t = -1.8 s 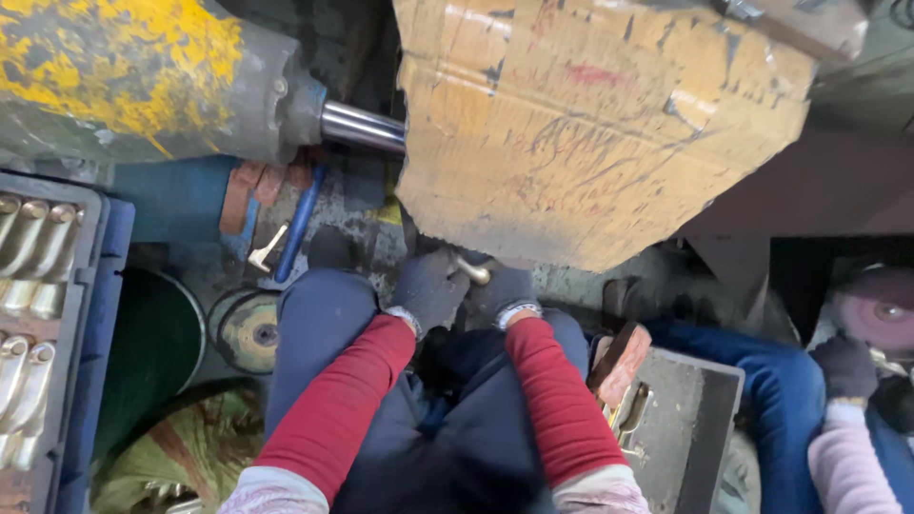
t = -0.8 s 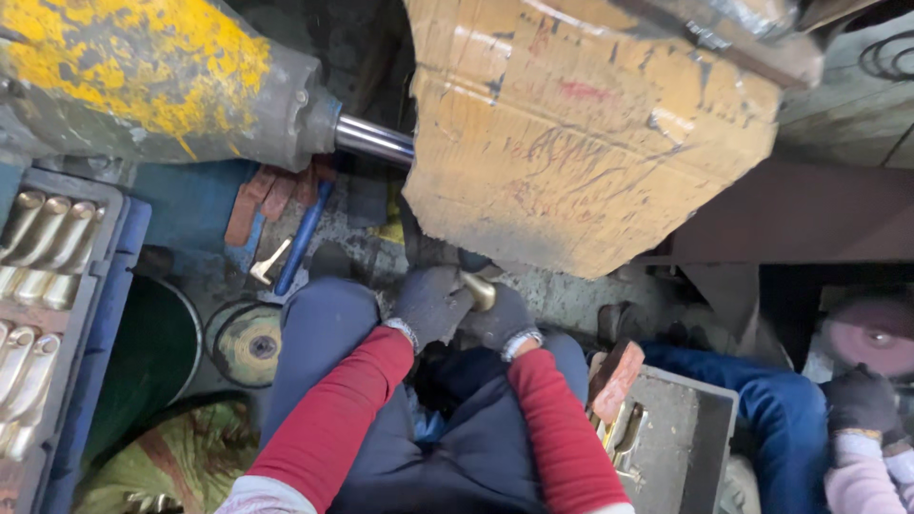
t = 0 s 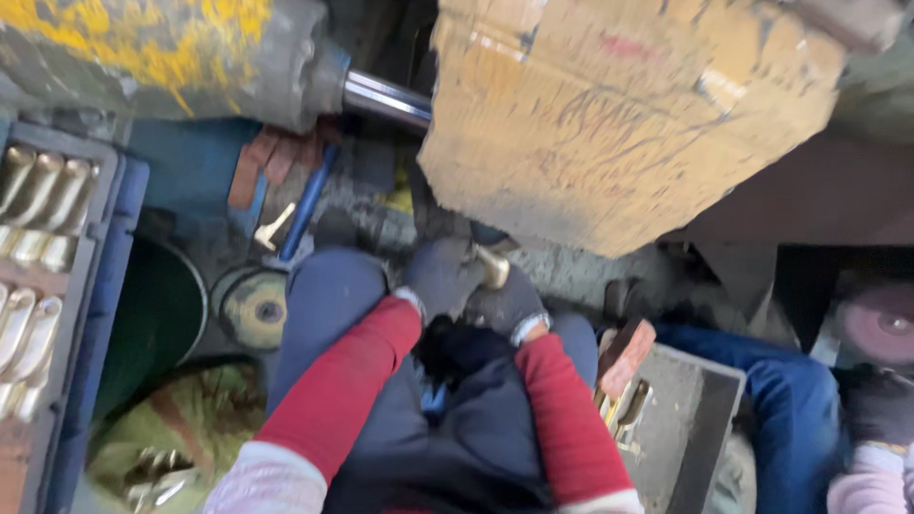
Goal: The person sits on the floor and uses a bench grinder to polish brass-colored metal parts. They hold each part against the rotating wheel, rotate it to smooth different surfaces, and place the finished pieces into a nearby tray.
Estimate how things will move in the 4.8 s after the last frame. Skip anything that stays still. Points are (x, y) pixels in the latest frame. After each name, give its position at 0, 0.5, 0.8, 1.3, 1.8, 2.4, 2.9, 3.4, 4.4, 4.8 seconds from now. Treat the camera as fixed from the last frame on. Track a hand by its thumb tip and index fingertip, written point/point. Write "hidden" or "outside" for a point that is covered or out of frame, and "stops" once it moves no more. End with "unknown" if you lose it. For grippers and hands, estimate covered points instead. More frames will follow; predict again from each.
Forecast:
brass lever door handle: (491, 267) (491, 280) (488, 283) (490, 289) (472, 279) (486, 288) (489, 289) (459, 282) (516, 390) (493, 295)
left hand: (479, 273)/(474, 267) (480, 277)/(471, 269) (477, 273)/(472, 275) (476, 268)/(471, 269) (469, 260)/(468, 258) (482, 265)/(480, 260) (490, 264)/(480, 256) (465, 273)/(464, 262) (496, 395)/(522, 361) (477, 292)/(481, 275)
right hand: (467, 303)/(462, 258) (468, 318)/(468, 277) (460, 308)/(464, 261) (459, 308)/(464, 260) (441, 297)/(439, 288) (464, 311)/(451, 310) (470, 309)/(465, 306) (443, 275)/(438, 282) (470, 395)/(478, 358) (464, 343)/(460, 315)

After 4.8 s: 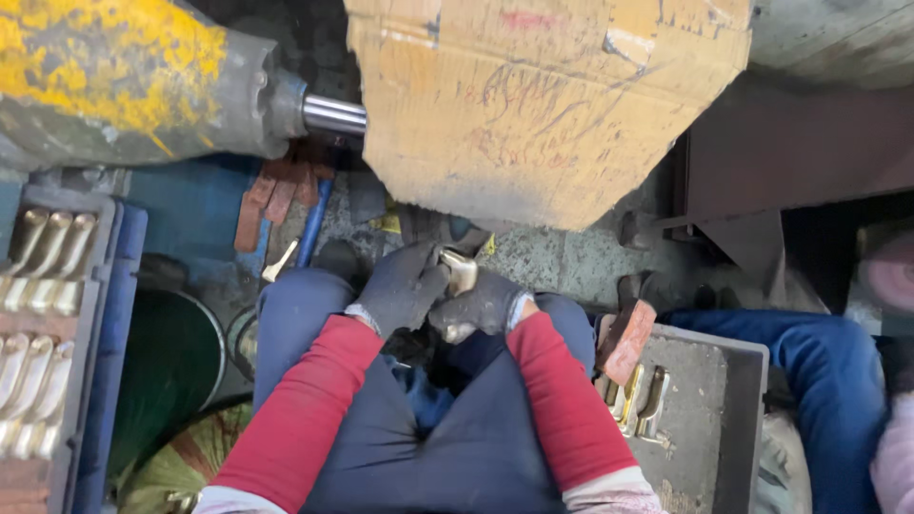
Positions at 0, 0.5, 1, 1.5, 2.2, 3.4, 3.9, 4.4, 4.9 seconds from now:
brass lever door handle: (458, 277) (456, 278) (462, 277) (471, 265) (452, 273) (461, 258) (453, 296) (462, 266) (454, 292)
left hand: (442, 275)/(445, 261) (440, 258)/(434, 259) (446, 294)/(447, 265) (476, 280)/(475, 267) (460, 300)/(458, 268) (468, 263)/(455, 269) (452, 329)/(449, 267) (468, 275)/(465, 272) (459, 283)/(457, 262)
right hand: (436, 325)/(430, 300) (445, 320)/(427, 313) (462, 294)/(469, 280) (484, 276)/(485, 262) (460, 293)/(459, 270) (457, 275)/(458, 253) (463, 309)/(457, 289) (460, 283)/(457, 253) (446, 293)/(446, 282)

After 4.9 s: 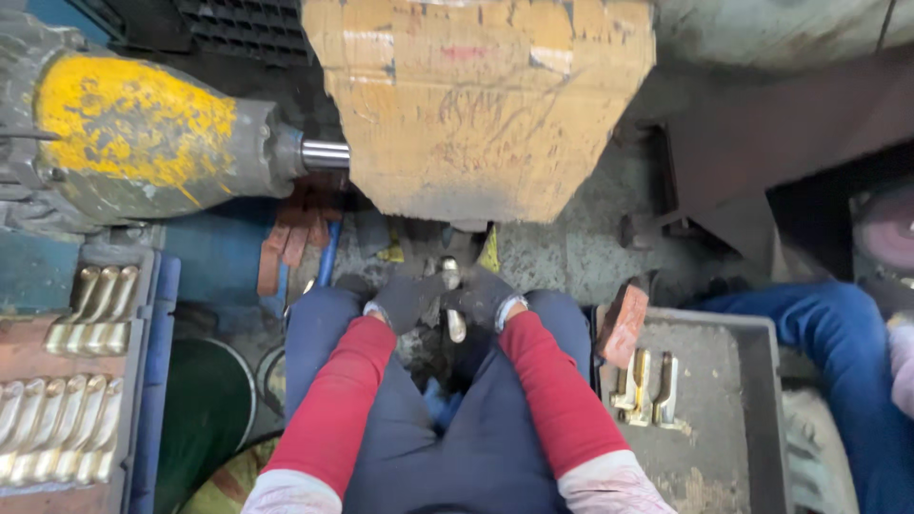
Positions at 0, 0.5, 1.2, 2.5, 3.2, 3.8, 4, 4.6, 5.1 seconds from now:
brass lever door handle: (453, 294) (452, 301) (451, 284) (431, 270) (458, 387) (449, 390) (449, 319) (451, 263) (448, 267)
left hand: (454, 282)/(451, 265) (456, 333)/(451, 273) (459, 283)/(452, 277) (440, 273)/(413, 260) (468, 440)/(424, 366) (428, 351)/(437, 332) (423, 292)/(429, 288) (448, 269)/(436, 243) (444, 285)/(454, 274)
right hand: (446, 296)/(446, 288) (451, 311)/(450, 295) (435, 290)/(432, 280) (420, 304)/(416, 297) (438, 401)/(427, 374) (461, 400)/(427, 383) (445, 354)/(428, 335) (448, 293)/(447, 294) (441, 284)/(441, 279)

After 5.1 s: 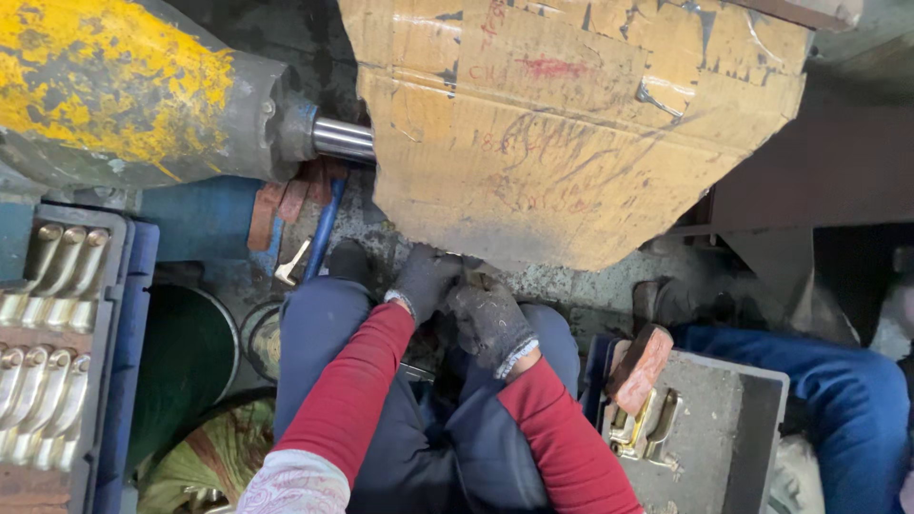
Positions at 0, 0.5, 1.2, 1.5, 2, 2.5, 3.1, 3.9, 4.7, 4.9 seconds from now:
brass lever door handle: (463, 263) (447, 318) (407, 466) (404, 501) outside outside outside (394, 512) outside outside
left hand: (454, 277)/(466, 266) (445, 268)/(452, 247) (382, 427)/(395, 368) (376, 476)/(398, 410) (379, 506)/(404, 435) (375, 503)/(396, 431) (360, 505)/(383, 420) (357, 505)/(371, 415) outside/(338, 435) outside/(349, 423)
right hand: (454, 290)/(454, 282) (447, 266)/(446, 274) outside/(380, 460) outside/(390, 469) outside outside/(386, 498) outside/(378, 492) outside/(376, 494) outside/(361, 509) outside/(361, 511)

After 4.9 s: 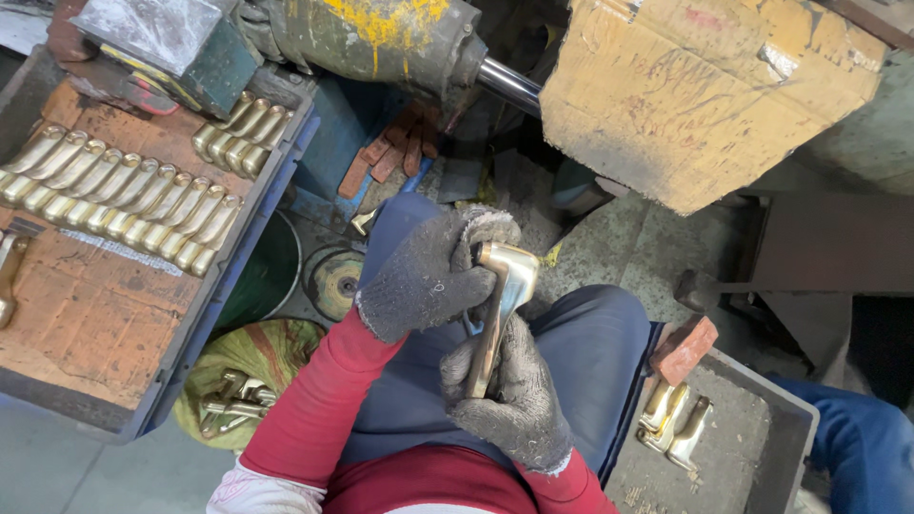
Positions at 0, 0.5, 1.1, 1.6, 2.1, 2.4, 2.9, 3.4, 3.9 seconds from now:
brass lever door handle: (500, 306) (504, 306) (506, 305) (514, 311) (592, 340) (606, 344) (592, 352) (579, 343) (561, 341)
left hand: (485, 278)/(505, 223) (485, 277)/(507, 227) (486, 280)/(509, 225) (503, 280)/(533, 237) (539, 280)/(554, 237) (536, 334)/(542, 300) (519, 332)/(527, 301) (511, 332)/(521, 304) (505, 344)/(507, 316)
right hand: (459, 411)/(469, 321) (462, 410)/(473, 314) (462, 407)/(476, 314) (506, 323)/(482, 311) (567, 360)/(562, 321) (569, 334)/(573, 304) (560, 346)/(566, 314) (545, 327)/(558, 313) (590, 318)/(544, 299)

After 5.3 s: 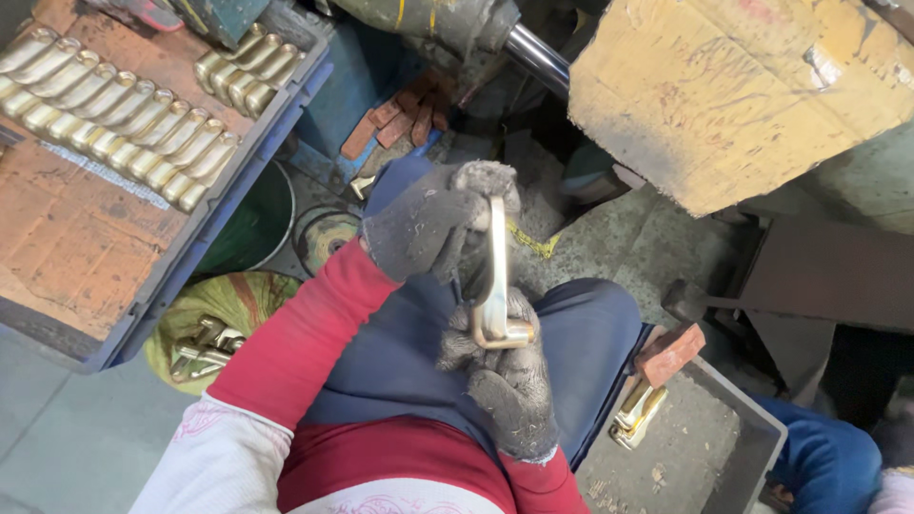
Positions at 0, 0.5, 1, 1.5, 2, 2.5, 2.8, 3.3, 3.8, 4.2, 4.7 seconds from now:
brass lever door handle: (497, 286) (502, 286) (502, 285) (505, 288) (511, 287) (533, 244) (556, 225) (560, 225) (554, 225) (559, 227) (557, 236)
left hand: (480, 213)/(506, 205) (490, 208)/(511, 193) (488, 208)/(508, 194) (485, 210)/(504, 200) (486, 213)/(502, 211) (528, 196)/(538, 192) (529, 219)/(536, 217) (531, 235)/(528, 223) (528, 228)/(522, 220) (528, 235)/(531, 224) (519, 234)/(521, 234)
right hand: (477, 381)/(502, 293) (483, 386)/(500, 292) (486, 390)/(500, 292) (489, 385)/(505, 298) (520, 346)/(497, 290) (537, 294)/(525, 275) (578, 237)/(569, 233) (577, 222)/(569, 218) (572, 215)/(563, 215) (576, 222)/(570, 216) (576, 225)/(569, 214)

